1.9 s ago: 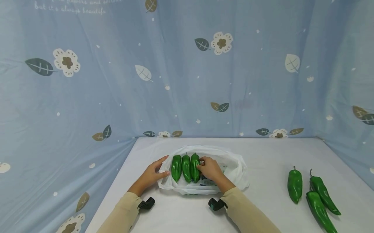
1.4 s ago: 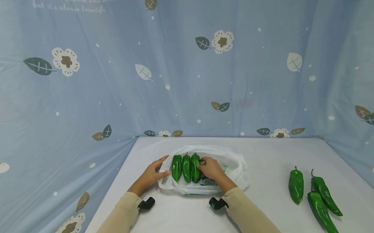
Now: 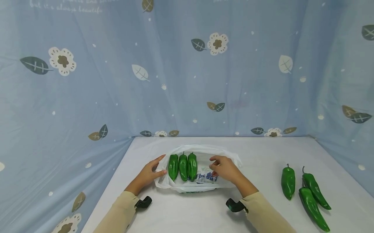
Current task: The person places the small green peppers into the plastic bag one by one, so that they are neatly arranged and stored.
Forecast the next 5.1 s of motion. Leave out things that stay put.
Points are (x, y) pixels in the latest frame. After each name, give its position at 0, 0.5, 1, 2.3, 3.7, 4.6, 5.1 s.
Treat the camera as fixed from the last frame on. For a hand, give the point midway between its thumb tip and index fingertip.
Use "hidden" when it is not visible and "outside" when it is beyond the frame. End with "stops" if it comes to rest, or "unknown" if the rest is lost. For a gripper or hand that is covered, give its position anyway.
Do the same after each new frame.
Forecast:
right hand: (208, 164) (218, 164) (231, 165) (258, 167) (288, 171) (293, 178) (285, 176)

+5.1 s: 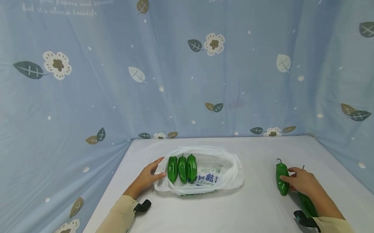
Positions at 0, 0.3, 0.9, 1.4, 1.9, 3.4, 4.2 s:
green pepper with curved stem: (282, 178) (281, 178) (280, 176) (273, 171) (268, 168) (250, 163) (239, 161)
right hand: (286, 176) (284, 176) (283, 172) (276, 168) (271, 165) (251, 159) (239, 157)

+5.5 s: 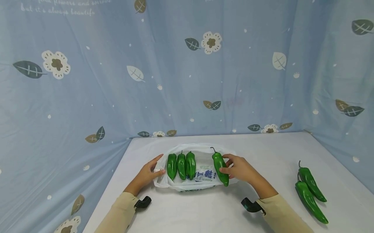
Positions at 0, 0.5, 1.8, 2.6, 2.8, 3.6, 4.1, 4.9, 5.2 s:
green pepper with curved stem: (221, 168) (213, 172) (204, 168) (201, 165) (201, 165) stops
right hand: (220, 165) (211, 170) (203, 164) (201, 161) (201, 161) (198, 163) (198, 164) (203, 163) (206, 163)

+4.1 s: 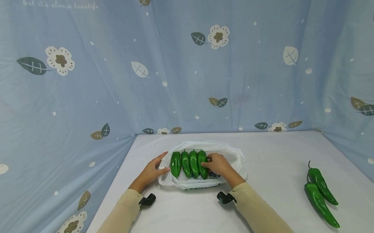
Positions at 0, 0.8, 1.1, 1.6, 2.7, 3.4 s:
right hand: (203, 162) (209, 162) (211, 162) (217, 162) (249, 164) (278, 171)

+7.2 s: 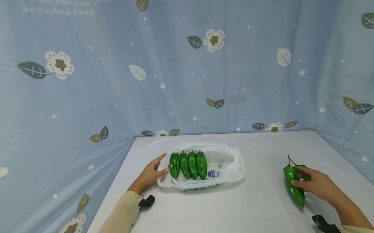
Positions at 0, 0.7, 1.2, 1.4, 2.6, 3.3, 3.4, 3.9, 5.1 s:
green pepper with straight stem: (294, 185) (282, 181) (274, 177) (269, 175) (254, 170) (242, 166) (240, 167) (234, 169) (218, 173)
right hand: (294, 176) (281, 172) (273, 169) (268, 168) (252, 163) (240, 159) (238, 159) (231, 162) (215, 167)

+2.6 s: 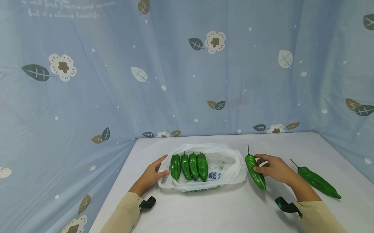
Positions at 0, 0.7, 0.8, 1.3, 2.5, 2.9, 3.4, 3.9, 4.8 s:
green pepper with straight stem: (255, 172) (243, 168) (241, 168) (235, 171) (219, 174) (218, 172) (215, 166) (213, 166) (210, 165)
right hand: (253, 164) (241, 160) (239, 161) (232, 163) (216, 169) (215, 166) (214, 160) (213, 158) (211, 159)

